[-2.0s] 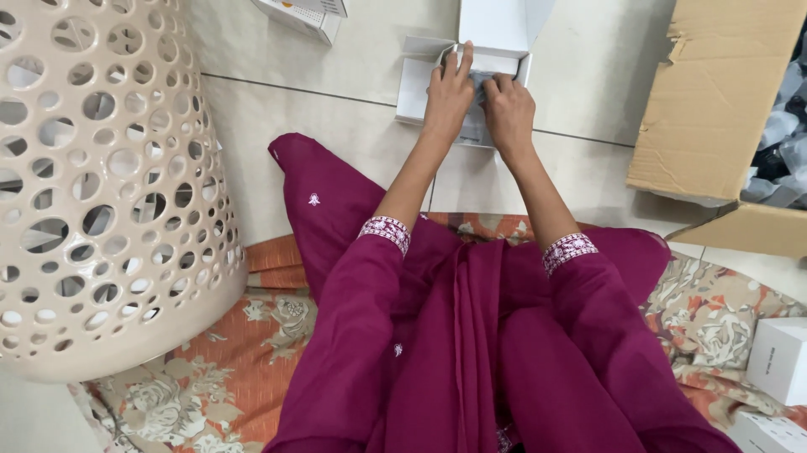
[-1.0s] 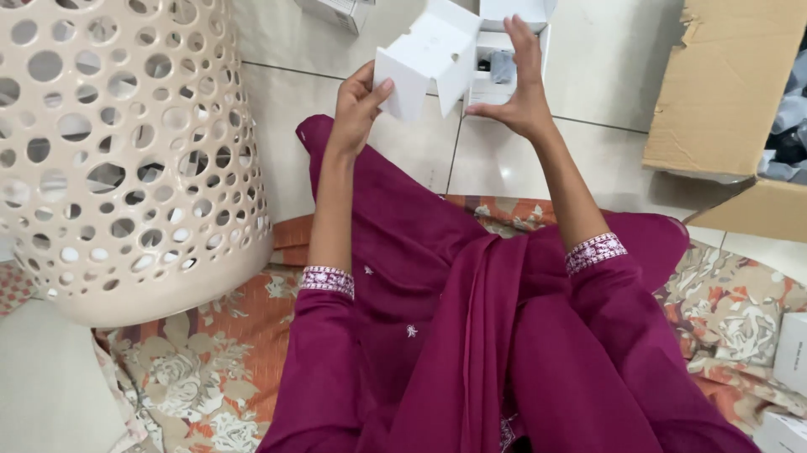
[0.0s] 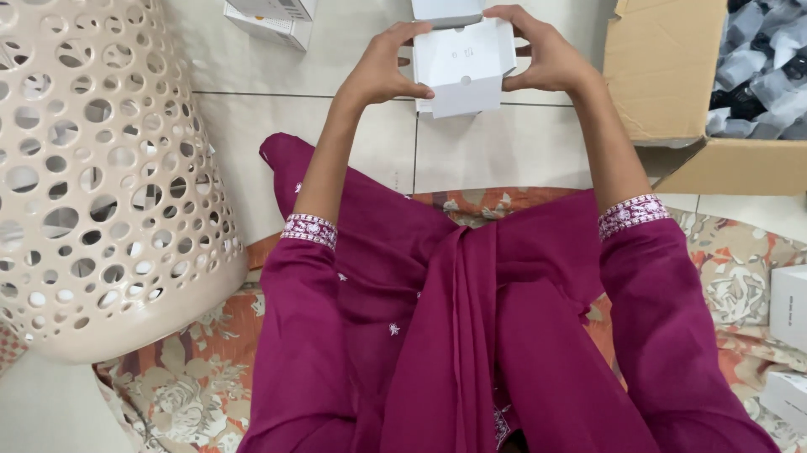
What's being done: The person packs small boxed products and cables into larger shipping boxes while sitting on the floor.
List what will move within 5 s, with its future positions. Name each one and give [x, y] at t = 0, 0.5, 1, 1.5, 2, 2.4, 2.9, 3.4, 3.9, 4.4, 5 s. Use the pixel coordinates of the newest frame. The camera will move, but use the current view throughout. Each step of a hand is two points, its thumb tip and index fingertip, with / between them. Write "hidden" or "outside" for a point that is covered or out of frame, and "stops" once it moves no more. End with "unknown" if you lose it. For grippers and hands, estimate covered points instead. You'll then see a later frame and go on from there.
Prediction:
white product box with QR picture: [449, 63] [449, 63] [449, 63] [457, 50] [458, 63] [460, 62] [465, 60] [460, 54] [467, 55] [475, 50] [471, 42]
white folded cardboard insert: [462, 65] [450, 83] [457, 83] [455, 83] [455, 88] [457, 83] [465, 80] [462, 73] [466, 69] stops
left hand: [432, 102]/[433, 29] [420, 112]/[423, 39] [418, 101]/[431, 33] [414, 95]/[425, 20] [438, 119]/[427, 57] [436, 121]/[427, 64] [441, 117]/[432, 77] [437, 108]/[433, 73] [442, 100]/[433, 67] [450, 95]/[459, 21] [442, 89]/[465, 25]
right hand: [497, 90]/[485, 16] [486, 104]/[478, 31] [488, 109]/[480, 40] [489, 102]/[477, 45] [463, 129]/[465, 67] [464, 105]/[462, 75] [466, 114]/[459, 61] [468, 108]/[458, 54] [475, 110]/[454, 60] [477, 106]/[469, 43] [470, 106]/[461, 47]

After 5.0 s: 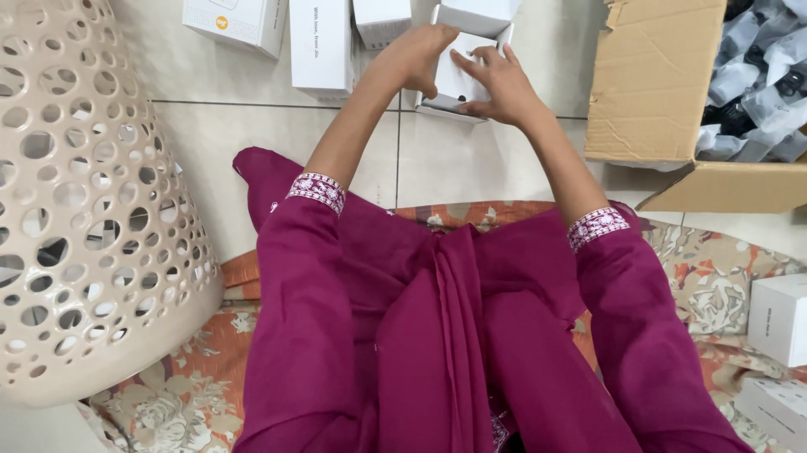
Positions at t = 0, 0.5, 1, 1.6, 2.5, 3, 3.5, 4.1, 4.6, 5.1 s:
white product box with QR picture: [464, 68] [466, 69] [473, 73] [467, 102] [451, 131] [451, 125] [463, 123] [459, 144] [445, 134] [448, 119]
white folded cardboard insert: [463, 74] [463, 78] [475, 69] [453, 138] [453, 138] [453, 138] [453, 138] hidden hidden hidden
left hand: [433, 95]/[457, 28] [436, 111]/[439, 34] [430, 109]/[449, 48] [452, 78]/[420, 33] [415, 110]/[420, 97] [414, 114]/[420, 85] [421, 126]/[425, 88] [428, 201]/[397, 116] [418, 160]/[403, 121] [416, 85]/[409, 69]
right hand: [462, 114]/[452, 52] [474, 111]/[493, 42] [483, 55]/[522, 5] [529, 63]/[536, 59] [484, 135]/[488, 139] [482, 128]/[479, 129] [491, 133]/[484, 124] [481, 202]/[527, 120] [455, 188]/[473, 133] [472, 112]/[486, 63]

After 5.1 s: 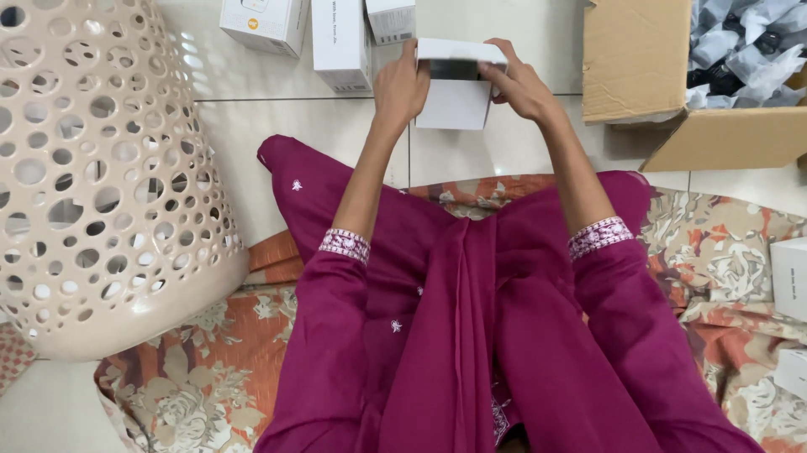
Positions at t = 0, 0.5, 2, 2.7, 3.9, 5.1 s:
white product box with QR picture: [454, 86] [456, 92] [463, 108] [460, 63] [793, 248] [793, 248]
white product box with QR picture: [342, 42] [342, 42] [342, 42] [342, 42] [342, 42] [394, 75]
left hand: [423, 57]/[417, 46] [429, 61]/[422, 78] [427, 77]/[444, 78] [430, 46]/[416, 31] [756, 174]/[781, 164] [381, 104]/[361, 100]
right hand: [476, 79]/[487, 36] [494, 51]/[504, 36] [513, 79]/[490, 84] [500, 81]/[504, 42] outside [438, 70]/[446, 65]

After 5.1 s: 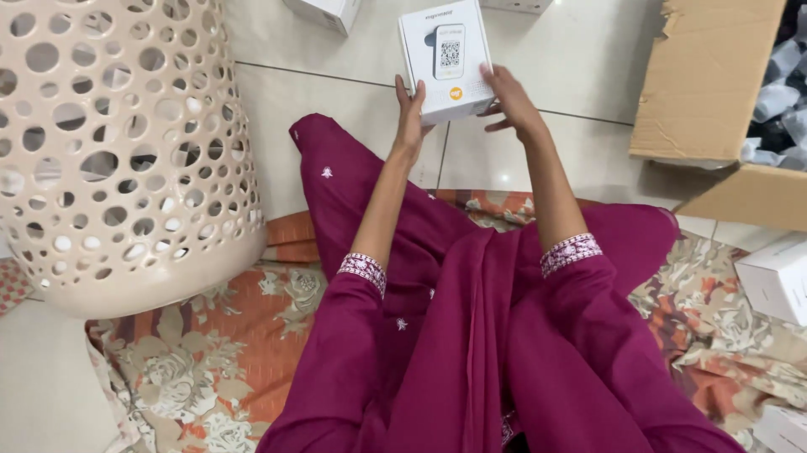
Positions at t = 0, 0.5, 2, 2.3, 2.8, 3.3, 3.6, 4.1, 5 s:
white product box with QR picture: [446, 60] [485, 81] [453, 96] [486, 112] [490, 121] [496, 135] [502, 135] [507, 123] [471, 127]
left hand: [427, 88]/[404, 80] [444, 97]/[420, 82] [485, 156]/[432, 83] [473, 174]/[469, 99] [490, 180]/[468, 102] [468, 195]/[447, 102] [483, 123]/[460, 98] [490, 132]/[464, 99] [461, 151]/[425, 122]
right hand: [490, 63]/[495, 60] [513, 83]/[527, 83] [495, 123]/[494, 126] [505, 156]/[502, 163] [543, 143]/[550, 141] [542, 156]/[550, 141] [549, 128]/[523, 145] [515, 142]/[531, 85] [498, 172]/[484, 160]

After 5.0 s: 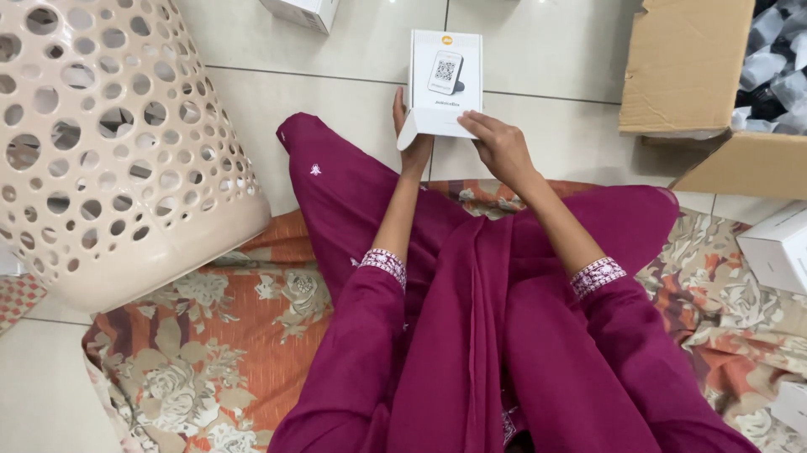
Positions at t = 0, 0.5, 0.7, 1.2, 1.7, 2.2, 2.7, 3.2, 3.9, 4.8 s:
white product box with QR picture: [444, 83] [452, 87] [449, 90] [443, 98] [443, 107] [446, 88] [446, 88] [446, 88] [472, 93] [465, 96]
white folded cardboard insert: hidden [452, 91] [452, 91] [433, 92] [438, 80] [537, 86] [562, 82] stops
left hand: [439, 116]/[401, 89] [439, 128]/[408, 104] [446, 123]/[411, 86] [411, 112]/[404, 84] [400, 101]/[407, 90] [508, 94]/[503, 66] [706, 61]/[719, 38] [647, 60]/[662, 39] [439, 112]/[448, 88] [432, 86]/[434, 87]
right hand: [476, 130]/[460, 117] [512, 14]/outside unknown

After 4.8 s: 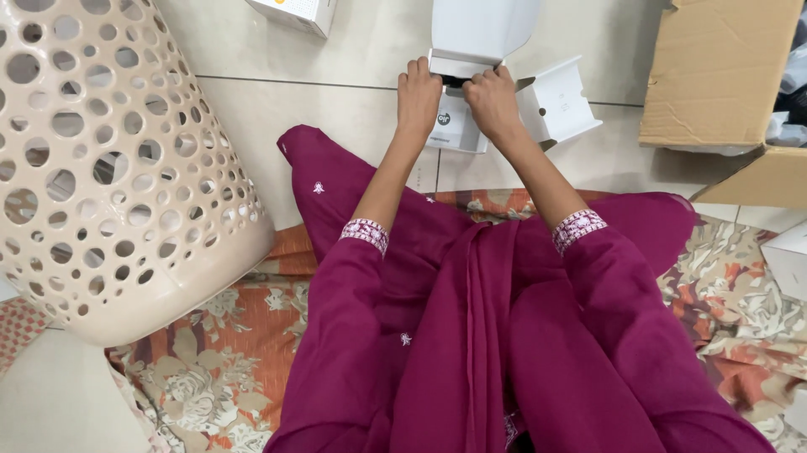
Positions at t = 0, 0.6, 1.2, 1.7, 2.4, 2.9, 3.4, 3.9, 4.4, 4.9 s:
white product box with QR picture: [460, 103] [456, 107] [452, 107] [453, 107] [451, 108] [474, 94] stops
coiled black cable: [454, 82] [450, 87] [449, 89] [447, 86] [446, 87] [484, 76] [452, 73] stops
plastic-wrapped black adapter: hidden hidden hidden hidden hidden hidden [719, 49] [716, 11] [556, 40] [523, 49]
left hand: [430, 89]/[432, 90] [422, 95]/[424, 96] [425, 95]/[429, 87] [426, 110]/[431, 95] [422, 99]/[426, 87] [476, 82]/[481, 65] [741, 65]/[749, 52] [677, 14]/[695, 17] [566, 73]/[553, 20] [518, 61]/[528, 40]
right hand: [474, 95]/[474, 97] [475, 94]/[473, 93] [474, 96]/[472, 93] [467, 111]/[468, 97] [469, 95]/[465, 89] [485, 96]/[493, 79] [719, 63]/[746, 52] [709, 37]/[762, 1] [576, 4]/[586, 12] [547, 13]/[542, 4]

